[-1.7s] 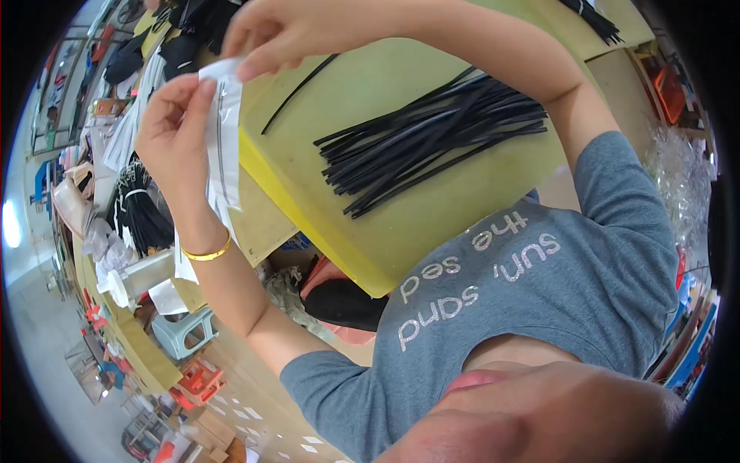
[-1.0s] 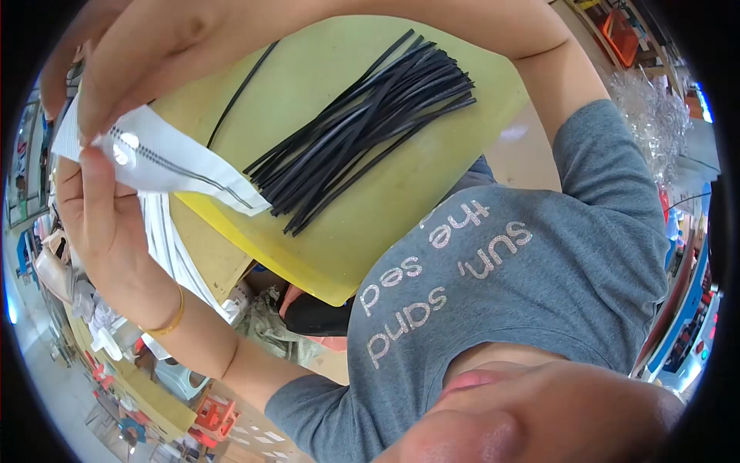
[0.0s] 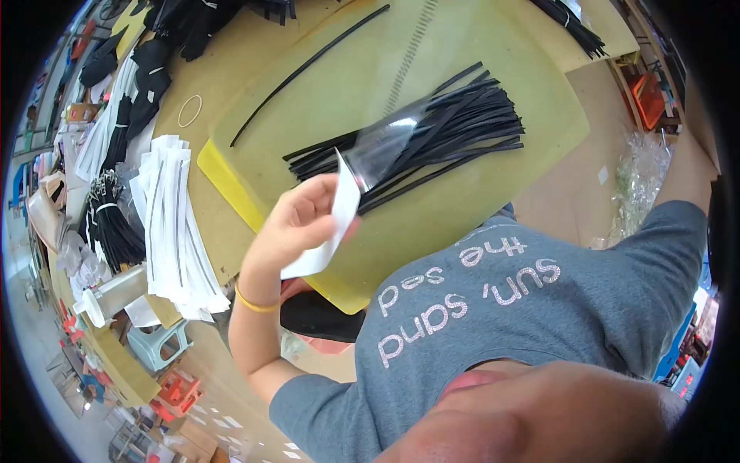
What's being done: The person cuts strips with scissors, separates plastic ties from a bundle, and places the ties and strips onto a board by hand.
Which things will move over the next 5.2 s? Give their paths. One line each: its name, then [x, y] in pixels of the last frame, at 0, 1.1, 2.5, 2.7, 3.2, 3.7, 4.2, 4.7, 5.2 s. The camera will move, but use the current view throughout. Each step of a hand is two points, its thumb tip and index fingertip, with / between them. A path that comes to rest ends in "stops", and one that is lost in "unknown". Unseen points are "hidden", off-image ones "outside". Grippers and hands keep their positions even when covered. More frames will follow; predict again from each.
clear film strip with zipper print: [410, 56] [403, 9] [322, 41] [320, 104] [329, 103] [326, 108] [318, 113] [320, 110] [325, 104]
thin black strip: [301, 67] [311, 63] [290, 80] stops
left hand: [327, 203]/[356, 185] [320, 92]/[300, 71] [228, 126]/[223, 115] [274, 152]/[277, 139] stops
right hand: [653, 43]/[650, 37] [637, 44]/[633, 39] outside [463, 33]/[431, 23] [380, 49]/[379, 42] [343, 94]/[345, 84] [342, 98]/[346, 94] [338, 95]/[339, 91] [336, 97]/[337, 90]

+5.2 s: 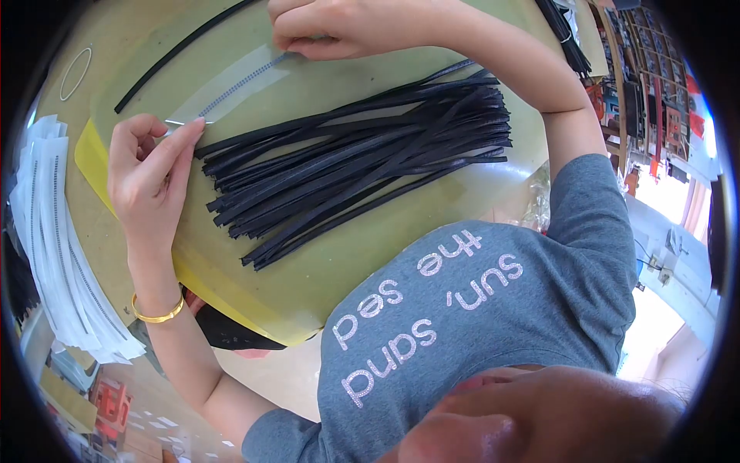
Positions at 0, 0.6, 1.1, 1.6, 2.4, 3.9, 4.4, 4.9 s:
clear film strip with zipper print: [275, 61] [279, 61] [276, 62] [279, 62] [292, 56] outside outside outside
right hand: [296, 52]/[302, 42] [298, 50]/[306, 40] [317, 49]/[311, 45] [315, 51]/[310, 49] [323, 43]/[319, 45] outside outside outside

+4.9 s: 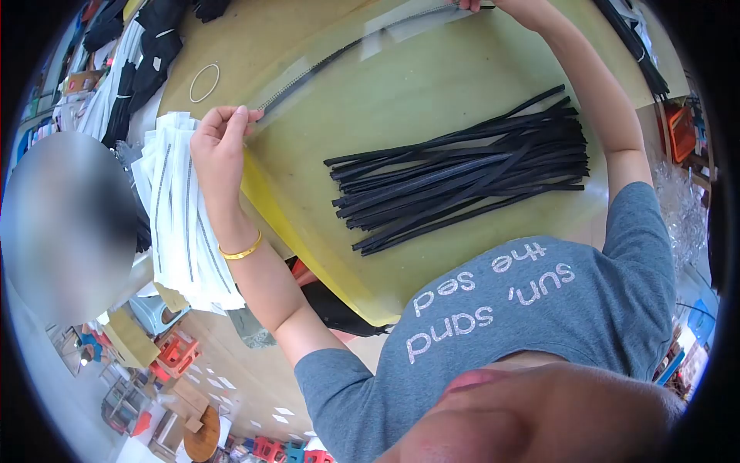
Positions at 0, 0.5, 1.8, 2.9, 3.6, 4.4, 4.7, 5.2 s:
clear film strip with zipper print: [356, 44] [364, 47] [374, 44] [355, 53] [362, 49] [365, 43] [333, 69] [414, 96]
thin black strip: [364, 42] [364, 42] [364, 42] [364, 42] [364, 42] [364, 42] [327, 71] [419, 97]
left hand: [242, 109]/[247, 113] [257, 102]/[258, 107] [265, 108]/[263, 107] [262, 109]/[260, 109] [264, 107]/[262, 107] [236, 124]/[225, 128] [298, 90]/[291, 86] [352, 175]/[348, 165]
right hand: outside outside outside [458, 8]/outside [394, 55]/[365, 42] [325, 116]/[293, 94] [348, 60]/[345, 57] [509, 145]/[507, 134]

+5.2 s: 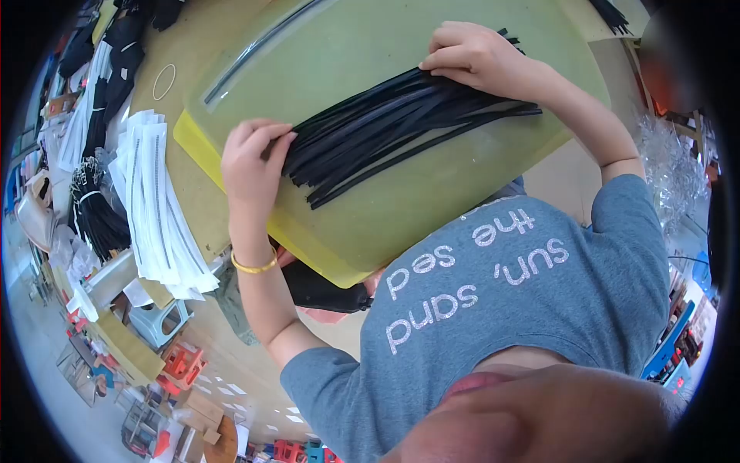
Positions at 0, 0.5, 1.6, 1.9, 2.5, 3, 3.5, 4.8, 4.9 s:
thin black strip: [353, 97] [308, 56] [311, 44] [311, 44] [311, 44] [311, 44] [308, 25] [305, 36] [305, 36]
clear film strip with zipper print: hidden hidden [146, 198] [264, 243] [357, 228] [427, 40] outside outside outside
white backing paper strip: hidden hidden [146, 201] [270, 247] [353, 225] [234, 304] hidden hidden hidden
left hand: [289, 135]/[284, 126] [241, 131]/[242, 122] [125, 158]/[112, 134] [223, 129]/[209, 110] [229, 158]/[228, 121] [201, 253]/[195, 250] [231, 98]/[227, 93] [244, 108]/[250, 83] [251, 128]/[250, 102]
right hand: [439, 78]/[435, 68] [396, 21]/[368, 16] [305, 224]/[236, 208] [280, 104]/[257, 85] [326, 141]/[294, 143] unknown

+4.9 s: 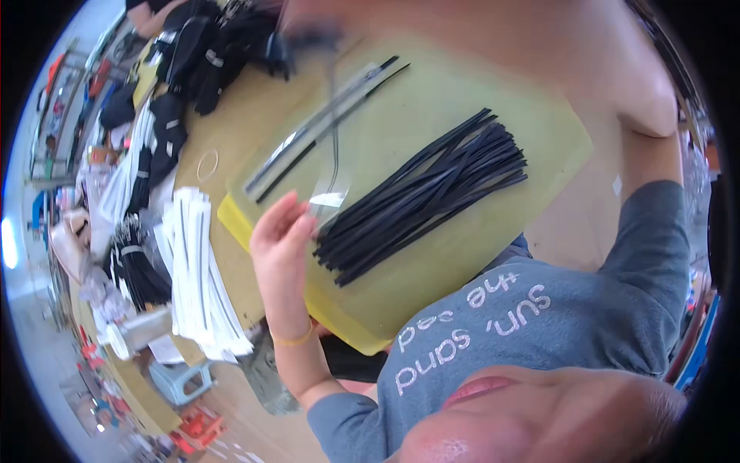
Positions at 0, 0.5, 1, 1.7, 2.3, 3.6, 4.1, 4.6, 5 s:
clear film strip with zipper print: [333, 104] [287, 260] [317, 256] [306, 140] [301, 139] [329, 127] stops
left hand: [293, 217]/[291, 196] [237, 279]/[228, 270] [219, 288]/[212, 277] [257, 197]/[243, 187] [245, 192]/[228, 183] [262, 194]/[243, 183] stops
right hand: [574, 81]/[574, 78] [514, 102]/[516, 99] [463, 105]/[469, 100] [377, 69]/[381, 71] [384, 53]/[390, 56] [388, 76]/[391, 72] [388, 78]/[390, 74] [388, 80]/[389, 80] [389, 84]/[383, 72]

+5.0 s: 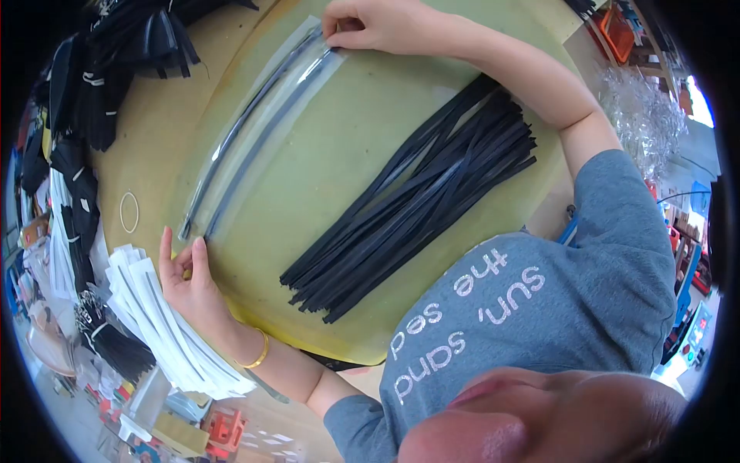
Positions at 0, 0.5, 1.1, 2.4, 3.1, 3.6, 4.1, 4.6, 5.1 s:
clear film strip with zipper print: [259, 141] [244, 155] [206, 225] [237, 252] stops
thin black strip: hidden hidden hidden hidden [385, 254] [361, 260] [292, 188] [295, 225] [295, 225]
white paper strip with zipper-print film: hidden hidden hidden hidden hidden hidden hidden [157, 331] [296, 409]
left hand: [197, 240]/[168, 229] [196, 240]/[168, 229] [193, 240]/[169, 234] [205, 247]/[197, 245] [338, 301]/[331, 292] [331, 316]/[318, 315] [180, 283]/[175, 283] [138, 292]/[135, 296] [234, 387]/[224, 379]
right hand: [337, 43]/[326, 26] [340, 76]/[287, 102] [312, 212]/[230, 189] [302, 97]/[296, 85] [438, 191]/[430, 183] [423, 154]/[423, 150] [335, 132]/[321, 137] [290, 188]/[268, 176] [267, 392]/[253, 369]

